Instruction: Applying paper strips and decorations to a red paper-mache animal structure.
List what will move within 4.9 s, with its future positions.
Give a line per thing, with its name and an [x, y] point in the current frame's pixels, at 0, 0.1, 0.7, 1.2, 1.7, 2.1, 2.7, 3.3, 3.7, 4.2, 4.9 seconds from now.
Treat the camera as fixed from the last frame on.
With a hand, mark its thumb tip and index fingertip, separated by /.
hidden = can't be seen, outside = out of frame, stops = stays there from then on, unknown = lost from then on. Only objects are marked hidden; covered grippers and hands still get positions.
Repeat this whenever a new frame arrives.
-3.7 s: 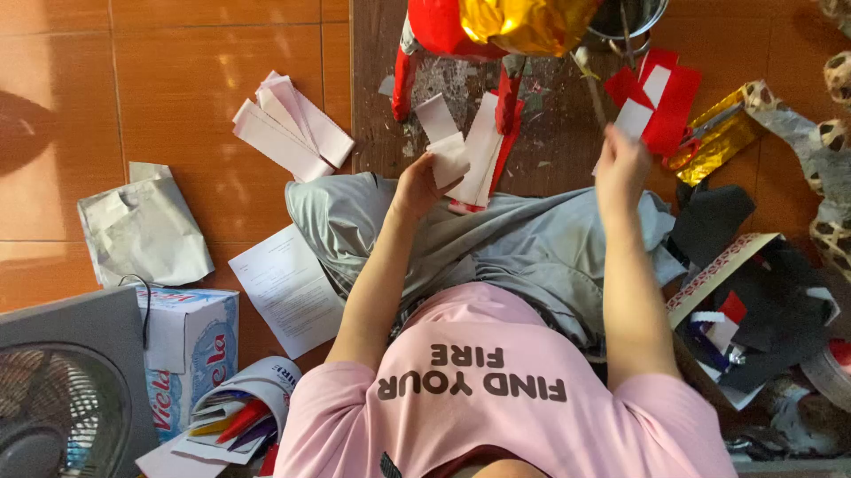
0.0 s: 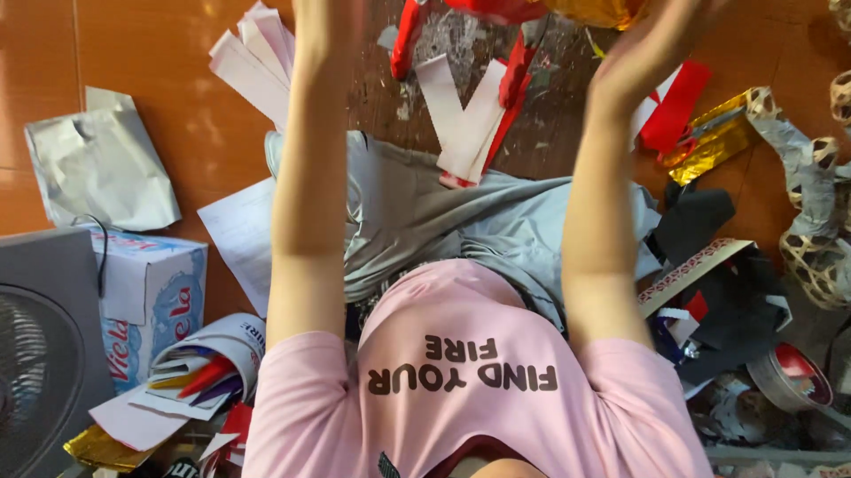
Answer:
thin glue brush: hidden hidden hidden hidden hidden hidden [452, 121] [424, 106] [454, 146] [450, 99] [514, 74]
red and white paper strip: [441, 104] [441, 104] [443, 108] [439, 130] [434, 151] [431, 168] [430, 117] [426, 112] [427, 101] [432, 103] [423, 105]
left hand: outside [365, 35]/[386, 38] [434, 138]/[433, 132] [405, 102]/[417, 100] [413, 99]/[423, 95] [428, 131]/[432, 122] [428, 134]/[428, 124] [435, 150]/[447, 152] [427, 135]/[442, 135] [429, 136]/[445, 135] [417, 131]/[438, 131]
right hand: [648, 26]/outside [540, 88]/[539, 81] [467, 140]/[475, 136] [561, 8]/outside [591, 54]/[590, 51] [593, 45]/[581, 35] [491, 159]/[484, 148] [465, 150]/[457, 134] [487, 196]/[479, 184] [484, 158]/[475, 137] [500, 141]/[500, 122]

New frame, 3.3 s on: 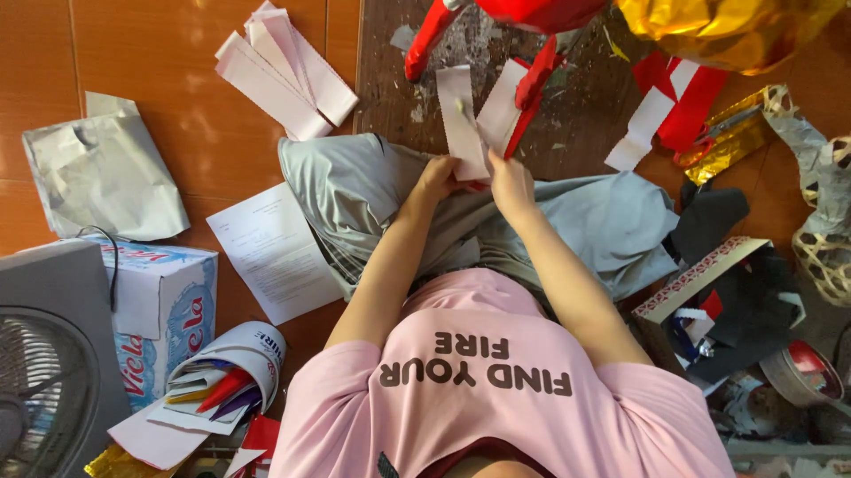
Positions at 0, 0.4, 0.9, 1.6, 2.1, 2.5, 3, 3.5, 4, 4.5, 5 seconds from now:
thin glue brush: [475, 131] [512, 180] [507, 126] [610, 126] [776, 125] stops
red and white paper strip: [460, 122] [458, 109] [464, 113] [457, 117] [490, 141] [517, 207] [556, 283] [665, 450] outside outside outside
left hand: [463, 157]/[475, 159] [454, 140]/[468, 139] [457, 142]/[473, 140] [447, 141]/[469, 139] [459, 131]/[478, 127] [498, 184]/[530, 154] [441, 206]/[411, 68] [441, 209]/[436, 207] outside outside outside
right hand: [502, 163]/[493, 146] [529, 216]/[520, 203] [523, 173]/[514, 150] [548, 162]/[551, 143] [569, 140]/[576, 114] [529, 219]/[534, 215] [737, 272]/[704, 264] outside outside outside outside

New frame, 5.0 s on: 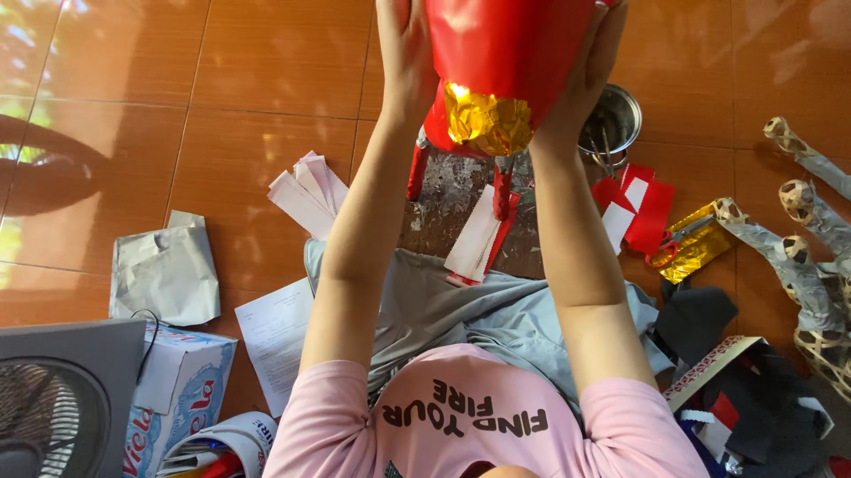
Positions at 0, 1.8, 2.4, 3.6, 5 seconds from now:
red paper-mache animal: [503, 73] [503, 73] [503, 73] [526, 158] [515, 171]
left hand: outside [421, 167]/[411, 157] [437, 282]/[444, 281] [457, 171]/[453, 147] [466, 180]/[460, 172]
right hand: [606, 15]/outside [522, 173]/[529, 165] [467, 270]/[472, 270] [516, 196]/[514, 184] [527, 189]/[539, 180]

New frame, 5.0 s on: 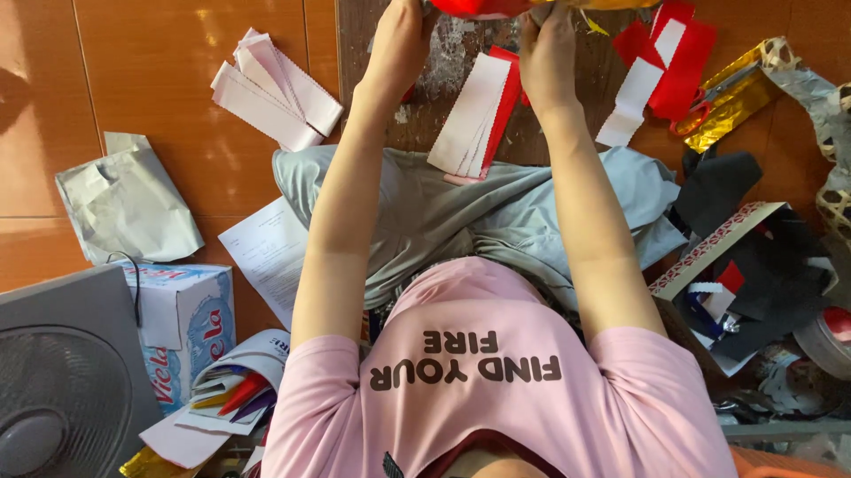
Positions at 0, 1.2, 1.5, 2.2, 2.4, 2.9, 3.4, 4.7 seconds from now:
red paper-mache animal: [499, 8] [500, 28] [511, 34] outside stops
thin glue brush: hidden hidden hidden hidden outside [599, 42] [617, 76] [484, 152]
red and white paper strip: hidden hidden hidden [454, 137] [455, 147] [455, 124] [450, 92] [449, 96]
left hand: [434, 11]/outside [426, 39]/outside [434, 54]/[400, 8] [448, 133]/[427, 120] [445, 132]/[428, 119] [438, 121]/[436, 106] [440, 127]/[440, 121] [443, 125]/[458, 120]
right hand: [523, 15]/outside [515, 37]/[523, 25] [509, 75]/[537, 38] outside outside outside [619, 98]/[601, 90] [506, 186]/[500, 174]

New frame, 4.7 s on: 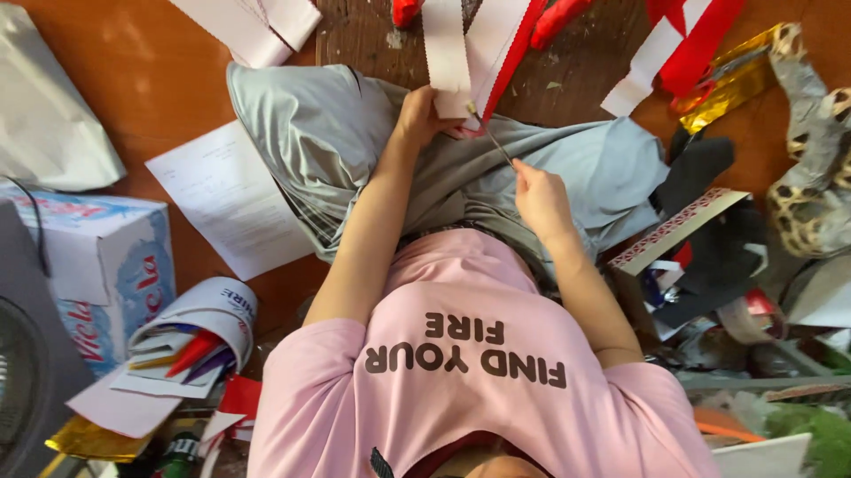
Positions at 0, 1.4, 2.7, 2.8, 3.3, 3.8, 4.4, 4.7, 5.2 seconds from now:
thin glue brush: [493, 137] [494, 119] hidden hidden hidden hidden hidden hidden [839, 22]
red and white paper strip: [447, 56] [451, 37] [628, 177] [731, 197] outside outside outside outside outside
left hand: [437, 89]/[453, 85] [430, 57]/[447, 55] [438, 191]/[478, 123] [472, 209]/[513, 156] unknown
right hand: [514, 177]/[507, 163] [536, 169]/[532, 146] [803, 238]/[802, 229] outside outside outside outside outside outside

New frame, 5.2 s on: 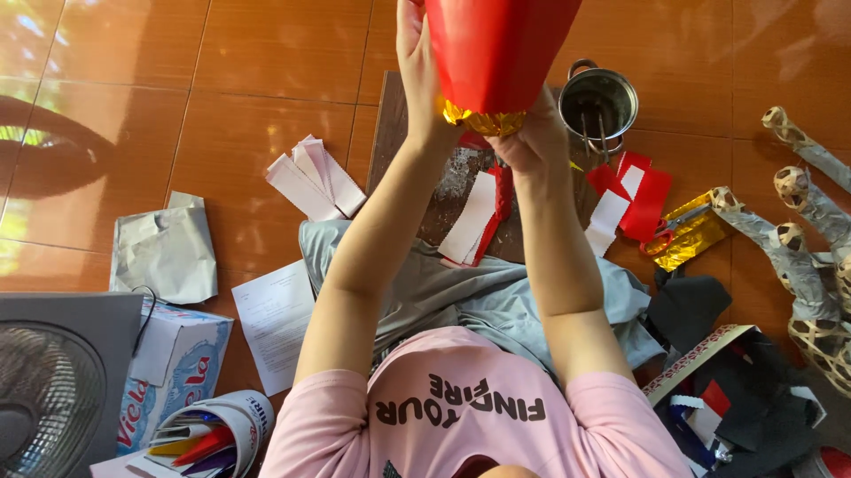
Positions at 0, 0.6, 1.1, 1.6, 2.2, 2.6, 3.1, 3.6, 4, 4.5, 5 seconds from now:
red and white paper strip: [492, 64] [504, 62] [512, 59] [504, 65] [512, 69] [523, 72] [529, 79] [529, 83] [527, 90] [523, 84] [515, 94]
left hand: [441, 6]/outside [414, 32]/[420, 16] [425, 32]/[473, 2] [417, 33]/[466, 3] [423, 44]/[480, 19] [415, 43]/[473, 17] [499, 132]/[485, 64] [511, 122]/[484, 52] [509, 121]/[488, 59] [507, 117]/[460, 44] [502, 121]/[465, 63]
right hand: [531, 71]/[508, 62] [550, 82]/[556, 73] [520, 86]/[572, 60] [535, 95]/[529, 62] [564, 96]/[563, 49] [596, 108]/[584, 68] [542, 131]/[564, 120] [518, 118]/[598, 95] [514, 115]/[610, 92] [519, 149]/[602, 114] [522, 162]/[557, 133]

